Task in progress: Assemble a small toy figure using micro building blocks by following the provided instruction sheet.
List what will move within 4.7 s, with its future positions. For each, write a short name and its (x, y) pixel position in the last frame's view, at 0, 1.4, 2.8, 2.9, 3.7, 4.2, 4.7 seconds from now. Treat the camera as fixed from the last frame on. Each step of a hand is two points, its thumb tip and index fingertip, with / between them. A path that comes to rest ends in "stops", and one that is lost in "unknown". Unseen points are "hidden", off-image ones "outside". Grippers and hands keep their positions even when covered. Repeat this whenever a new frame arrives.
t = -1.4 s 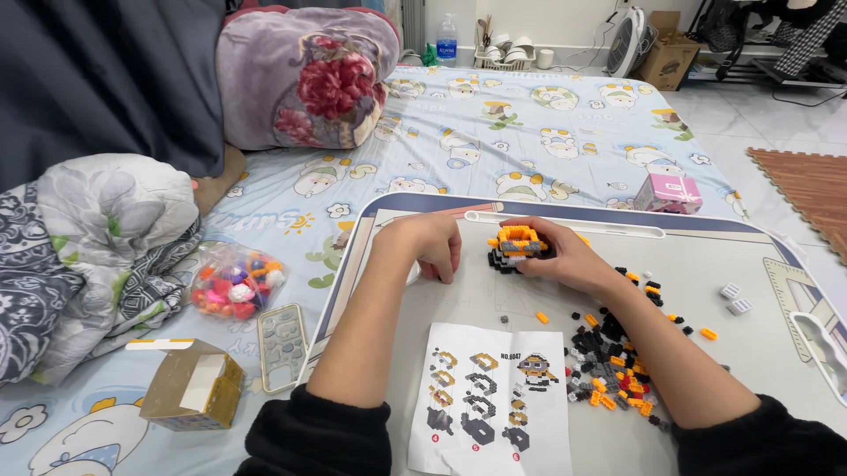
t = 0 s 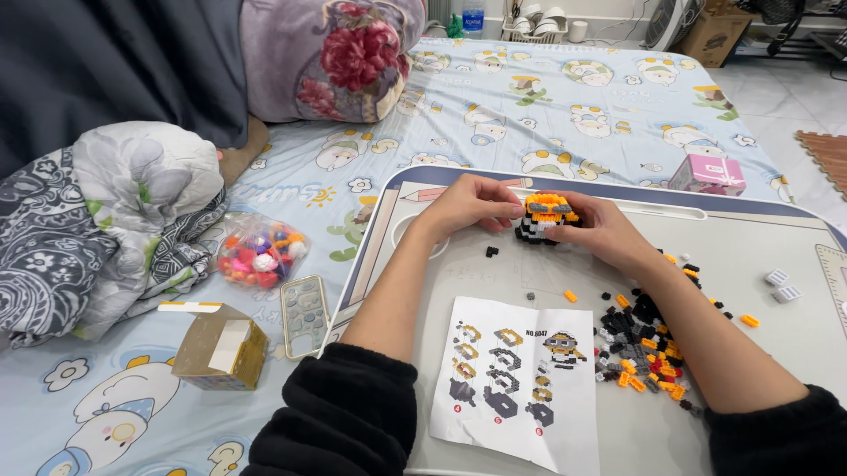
right hand: (539, 237)/(538, 193) (538, 244)/(537, 195) (556, 218)/(548, 204) (563, 221)/(550, 212) (551, 223)/(540, 190) (547, 232)/(540, 187) (540, 240)/(538, 192)

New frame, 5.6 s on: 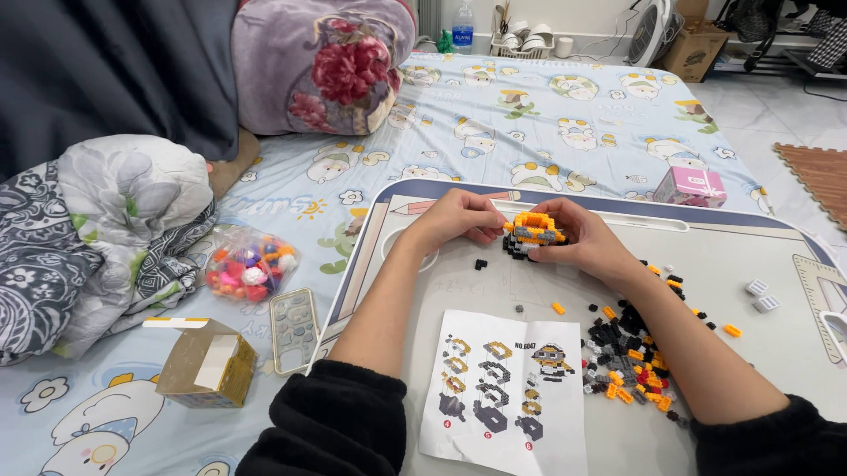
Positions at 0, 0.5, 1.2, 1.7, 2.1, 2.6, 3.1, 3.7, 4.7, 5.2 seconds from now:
small black block piece: (480, 264) (480, 264) (480, 264) (483, 235) (493, 221) (498, 225) (500, 228) (503, 228) (499, 214) (496, 222)
left hand: (504, 227)/(506, 227) (506, 226)/(506, 227) (473, 280)/(482, 260) (474, 248)/(481, 237) (489, 230)/(494, 215) (494, 234)/(499, 218) (497, 236)/(500, 223) (499, 234)/(500, 224) (495, 227)/(501, 210) (489, 225)/(499, 214)

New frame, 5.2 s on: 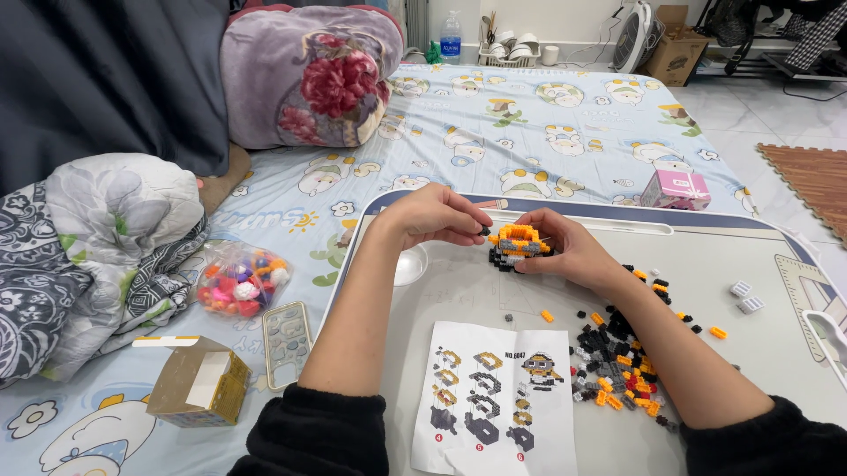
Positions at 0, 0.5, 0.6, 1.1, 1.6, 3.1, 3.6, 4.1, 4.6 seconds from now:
left hand: (479, 234)/(488, 223) (478, 235)/(487, 225) (479, 236)/(488, 226) (487, 234)/(493, 227) (495, 234)/(492, 231) (490, 230)/(490, 243) stops

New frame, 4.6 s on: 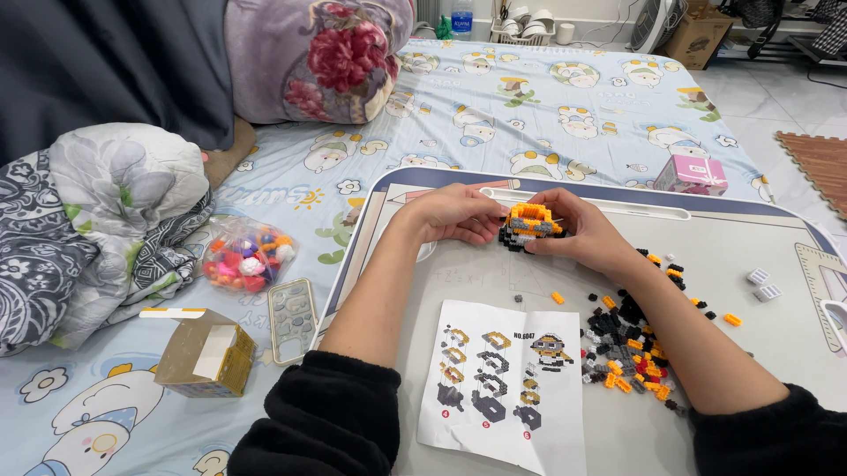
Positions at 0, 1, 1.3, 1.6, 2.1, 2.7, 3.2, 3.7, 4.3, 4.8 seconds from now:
orange and grey block ring: hidden (588, 222) (589, 218) (588, 215) (592, 211) (591, 205) (553, 210) (531, 216) stops
right hand: (528, 251)/(529, 206) (610, 206)/(606, 185) (575, 240)/(582, 207) (582, 233)/(582, 207) (588, 228)/(582, 203) (597, 218)/(584, 198) (557, 235)/(547, 191) (535, 239)/(531, 199) (534, 240)/(529, 204) (533, 247)/(530, 207)

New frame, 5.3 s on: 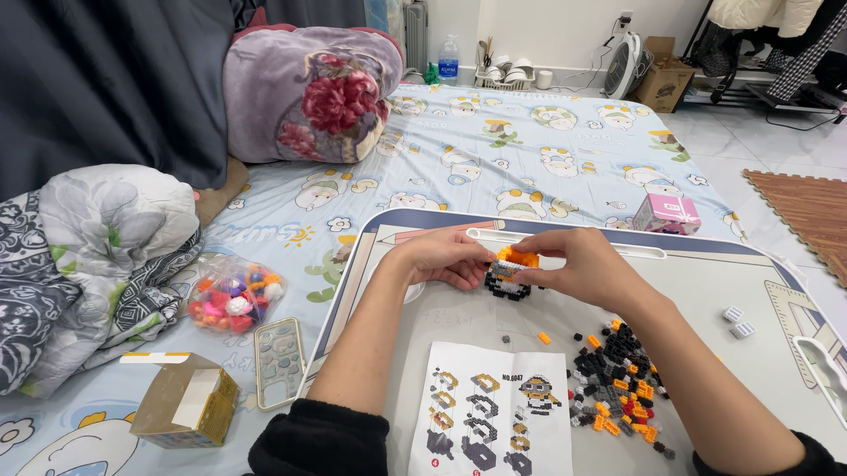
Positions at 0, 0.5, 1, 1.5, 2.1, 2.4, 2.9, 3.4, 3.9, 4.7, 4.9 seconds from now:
orange, black and white block figure: (508, 278) (511, 279) (513, 277) (514, 275) (513, 276) (516, 261) (523, 233) (523, 235) (522, 225) (531, 226) (535, 222)
orange and grey block ring: (515, 262) (517, 263) (518, 261) (518, 259) (516, 260) (517, 267) (523, 249) (525, 254) (523, 247) (526, 253) (532, 248)
left hand: (494, 261)/(492, 271) (498, 261)/(494, 272) (514, 252)/(502, 263) (515, 254)/(501, 264) (515, 254)/(509, 263) (512, 257)/(508, 249) (517, 259)/(515, 222) (529, 276)/(530, 213) (525, 264)/(523, 200) (527, 270)/(528, 198) (532, 267)/(534, 192)
right hand: (518, 284)/(517, 249) (518, 285)/(516, 245) (520, 285)/(516, 245) (523, 280)/(525, 248) (521, 264)/(509, 247) (527, 259)/(520, 242) (526, 264)/(531, 216) (533, 267)/(536, 226) (534, 264)/(539, 200) (539, 268)/(545, 191) (541, 262)/(546, 190)

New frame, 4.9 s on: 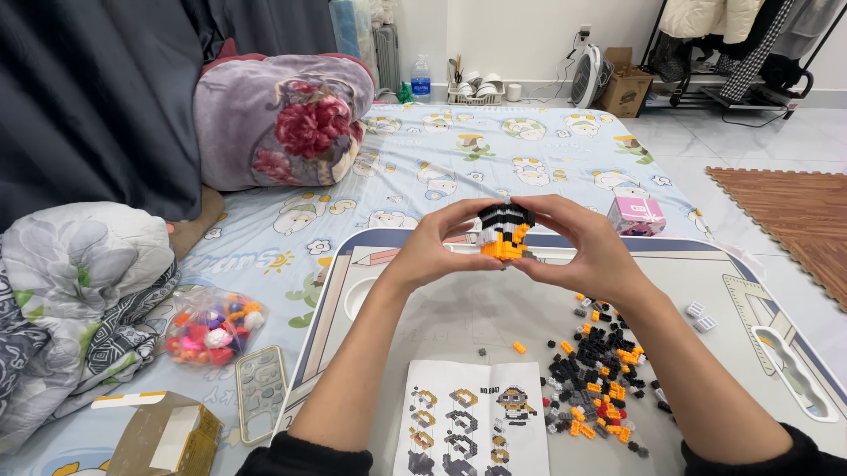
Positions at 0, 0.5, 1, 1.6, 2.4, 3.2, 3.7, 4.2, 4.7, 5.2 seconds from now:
orange, black and white block figure: (504, 230) (503, 237) (500, 226) (496, 225) (505, 257) (507, 258) (518, 250) (515, 260) stops
orange and grey block ring: (503, 255) (503, 260) (504, 250) (517, 235) (513, 281) (512, 285) (507, 274) (516, 286) stops
left hand: (505, 274)/(501, 201) (512, 278)/(508, 209) (510, 265)/(501, 199) (501, 234)/(485, 201) (518, 299)/(511, 234) (515, 295)/(504, 239) (520, 299)/(505, 219) (520, 301)/(511, 236) stops
right hand: (513, 269)/(512, 199) (516, 270)/(513, 208) (519, 267)/(516, 193) (520, 246)/(521, 187) (523, 300)/(519, 232) (524, 301)/(526, 238) (524, 289)/(530, 215) (527, 301)/(526, 215) (526, 294)/(524, 225) (531, 301)/(529, 232)

